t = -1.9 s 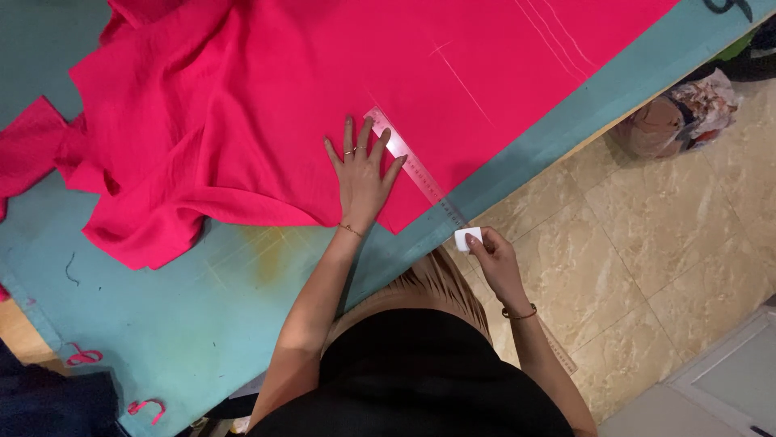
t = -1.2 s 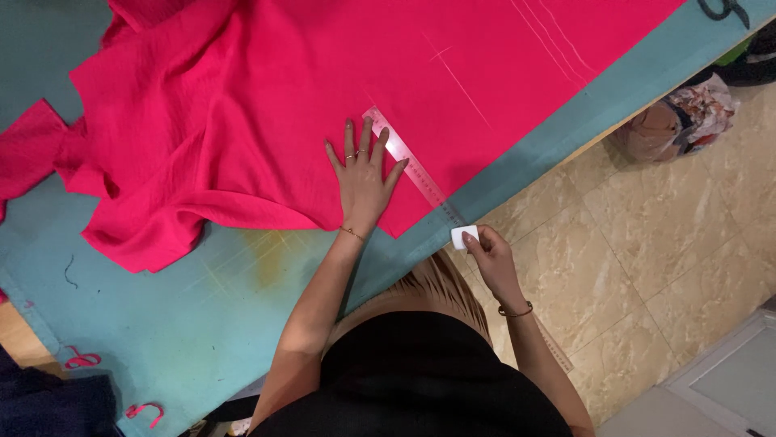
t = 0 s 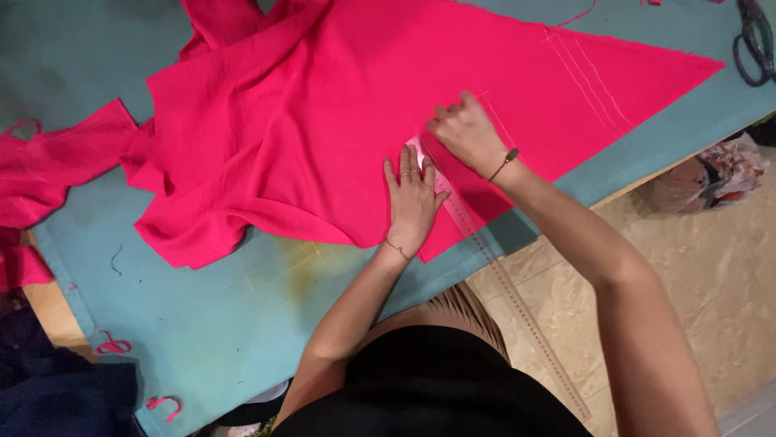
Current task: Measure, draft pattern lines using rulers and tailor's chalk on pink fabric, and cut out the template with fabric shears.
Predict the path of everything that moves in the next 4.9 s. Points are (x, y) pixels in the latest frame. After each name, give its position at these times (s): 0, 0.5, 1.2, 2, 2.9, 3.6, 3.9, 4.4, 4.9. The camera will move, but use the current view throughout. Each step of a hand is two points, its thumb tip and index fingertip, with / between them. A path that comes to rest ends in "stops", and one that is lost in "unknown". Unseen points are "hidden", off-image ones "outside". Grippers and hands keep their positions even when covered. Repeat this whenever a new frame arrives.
long clear plastic ruler: (492, 265) (492, 264) (502, 228) (441, 172) (429, 188) (424, 192) (422, 192) (425, 176) (403, 189)
white square tailor's chalk: (470, 215) (507, 282) (533, 258) (579, 24) (546, 37) (538, 53) (527, 67) (478, 115) (448, 121)
left hand: (449, 192)/(425, 159) (449, 193)/(425, 158) (430, 178)/(383, 151) (383, 233)/(386, 221) (398, 224)/(375, 227) (397, 223)/(377, 224) (396, 221)/(376, 222) (382, 212)/(363, 210) (358, 226)/(337, 226)
right hand: (440, 132)/(436, 128) (509, 285)/(513, 277) (536, 257)/(535, 257) (582, 24)/(581, 26) (547, 37)/(550, 31) (544, 51)/(542, 42) (532, 65)/(532, 57) (480, 117)/(482, 107) (451, 118)/(455, 112)

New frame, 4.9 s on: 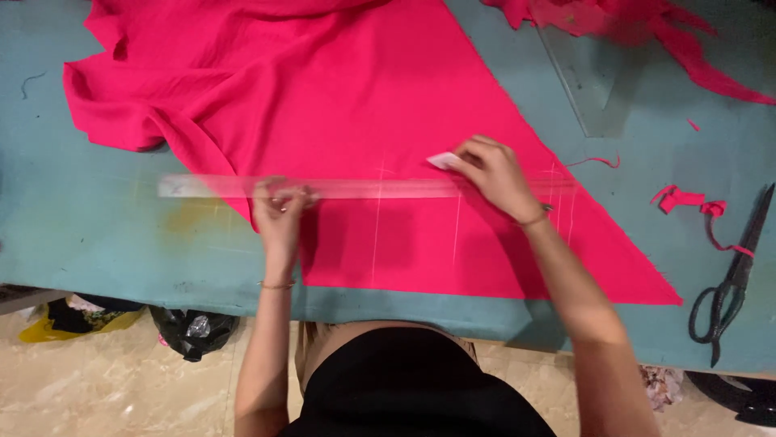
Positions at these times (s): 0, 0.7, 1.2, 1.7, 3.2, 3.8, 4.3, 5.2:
long clear plastic ruler: (367, 188) (345, 189) (350, 186) (387, 240) (402, 311) (406, 306) (406, 302) (400, 312)
white square tailor's chalk: (444, 160) (470, 176) (298, 169) (403, 270) (395, 316) (403, 311) (403, 307) (429, 220)
left hand: (303, 191)/(284, 177) (284, 190)/(264, 178) (284, 187)/(265, 174) (304, 213)/(295, 192) (397, 237)/(408, 199) (397, 236)/(409, 197) (398, 237)/(410, 194) (408, 227)/(410, 196)
right hand: (448, 160)/(456, 157) (470, 177)/(479, 171) (303, 172)/(311, 167) (406, 277)/(411, 262) (395, 322)/(394, 321) (404, 317)/(401, 315) (404, 313)/(401, 310) (434, 226)/(444, 220)

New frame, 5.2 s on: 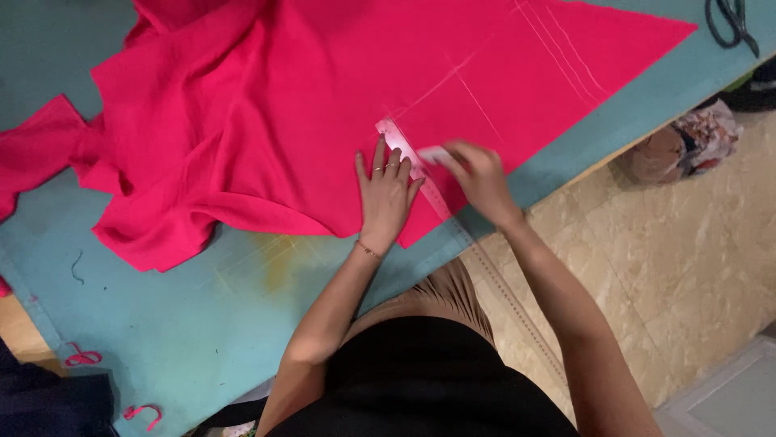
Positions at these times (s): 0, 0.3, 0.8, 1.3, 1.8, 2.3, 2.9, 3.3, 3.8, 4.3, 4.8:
long clear plastic ruler: (473, 248) (480, 244) (473, 235) (443, 182) (402, 162) (398, 170) (392, 179) (381, 174) (383, 155) (335, 195) (339, 192)
white square tailor's chalk: (434, 155) (394, 107) (482, 268) (466, 182) outside (513, 5) (503, 29) (474, 63) (390, 124) (444, 84) (325, 176)
left hand: (423, 179)/(404, 156) (429, 174)/(406, 148) (430, 165)/(405, 142) (374, 197)/(380, 186) (354, 218)/(343, 208) (362, 215)/(347, 213) (365, 209)/(348, 210) (354, 202)/(338, 200) (338, 186)/(322, 183) (298, 221)/(282, 227) (295, 218)/(277, 222)
right hand: (442, 156)/(446, 146) (401, 106)/(404, 98) (490, 267)/(490, 265) (475, 176)/(475, 169) outside (518, 8)/(519, 4) (509, 24)/(507, 18) (478, 60)/(475, 52) (393, 120)/(394, 118) (447, 87)/(447, 80) (324, 178)/(327, 174)

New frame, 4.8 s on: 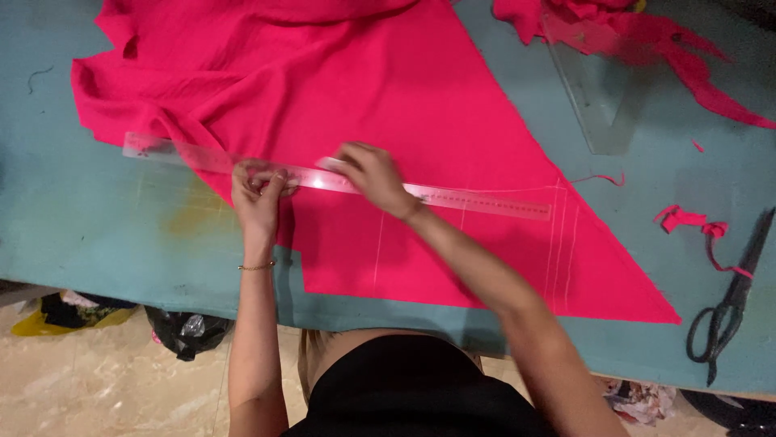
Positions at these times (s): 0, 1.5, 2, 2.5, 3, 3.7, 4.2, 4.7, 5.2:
long clear plastic ruler: (335, 182) (467, 326) stops
white square tailor's chalk: (331, 164) (455, 340) (458, 337) (459, 336) (458, 336) (456, 334) (457, 338) stops
left hand: (280, 172)/(263, 163) (417, 280)/(438, 249) stops
right hand: (328, 165)/(335, 163) (457, 346)/(455, 356) (458, 341)/(457, 348) (459, 340)/(458, 350) (458, 339)/(458, 349) (458, 339)/(457, 345) (458, 343)/(458, 350) stops

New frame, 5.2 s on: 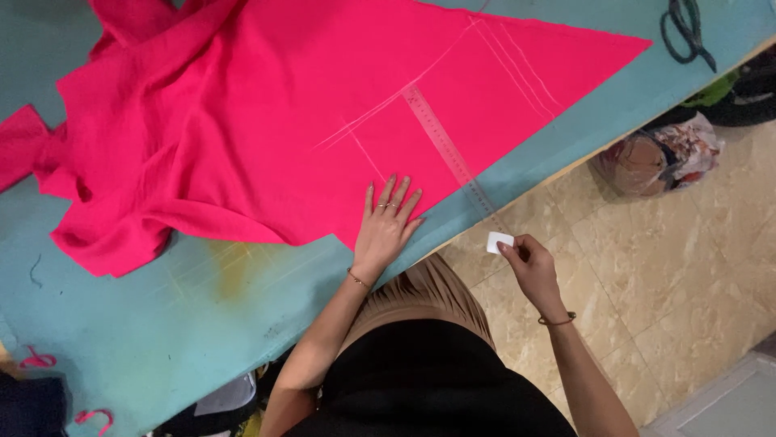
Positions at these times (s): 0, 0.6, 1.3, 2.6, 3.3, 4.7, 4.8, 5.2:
long clear plastic ruler: (497, 225) (432, 256) (431, 257) (436, 253) (485, 217) (313, 212) (312, 211) (306, 213)
white square tailor's chalk: (500, 243) (442, 287) (438, 284) (445, 282) (495, 239) (429, 89) (430, 89) (432, 97)
left hand: (422, 221)/(416, 189) (385, 203)/(362, 172) (386, 202)/(361, 169) (388, 201)/(358, 167) (422, 202)/(393, 168) (294, 226)/(281, 229) (293, 225)/(282, 226) (292, 222)/(279, 222)
right hand: (500, 247)/(507, 254) (446, 288)/(449, 291) (442, 286)/(445, 288) (448, 284)/(450, 287) (500, 242)/(501, 244) (432, 89)/(428, 79) (435, 91)/(422, 59) (433, 93)/(435, 90)

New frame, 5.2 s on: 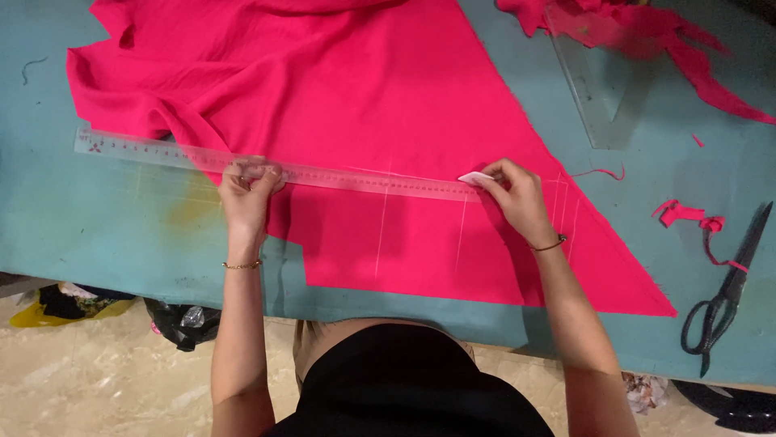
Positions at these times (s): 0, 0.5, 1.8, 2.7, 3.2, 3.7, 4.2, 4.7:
long clear plastic ruler: (289, 175) (283, 172) (251, 229) (372, 269) stops
white square tailor's chalk: (475, 178) (452, 181) (397, 343) (419, 177) (415, 165) (427, 161) (420, 166) (413, 161)
left hand: (273, 169)/(262, 160) (275, 167)/(265, 159) (268, 244)/(284, 234) (372, 276)/(361, 249) stops
right hand: (479, 176)/(483, 175) (448, 181)/(454, 179) (404, 341)/(412, 334) (424, 180)/(424, 161) (416, 166)/(422, 153) (427, 162)/(429, 140) (417, 161)/(422, 149) (413, 156)/(415, 146)

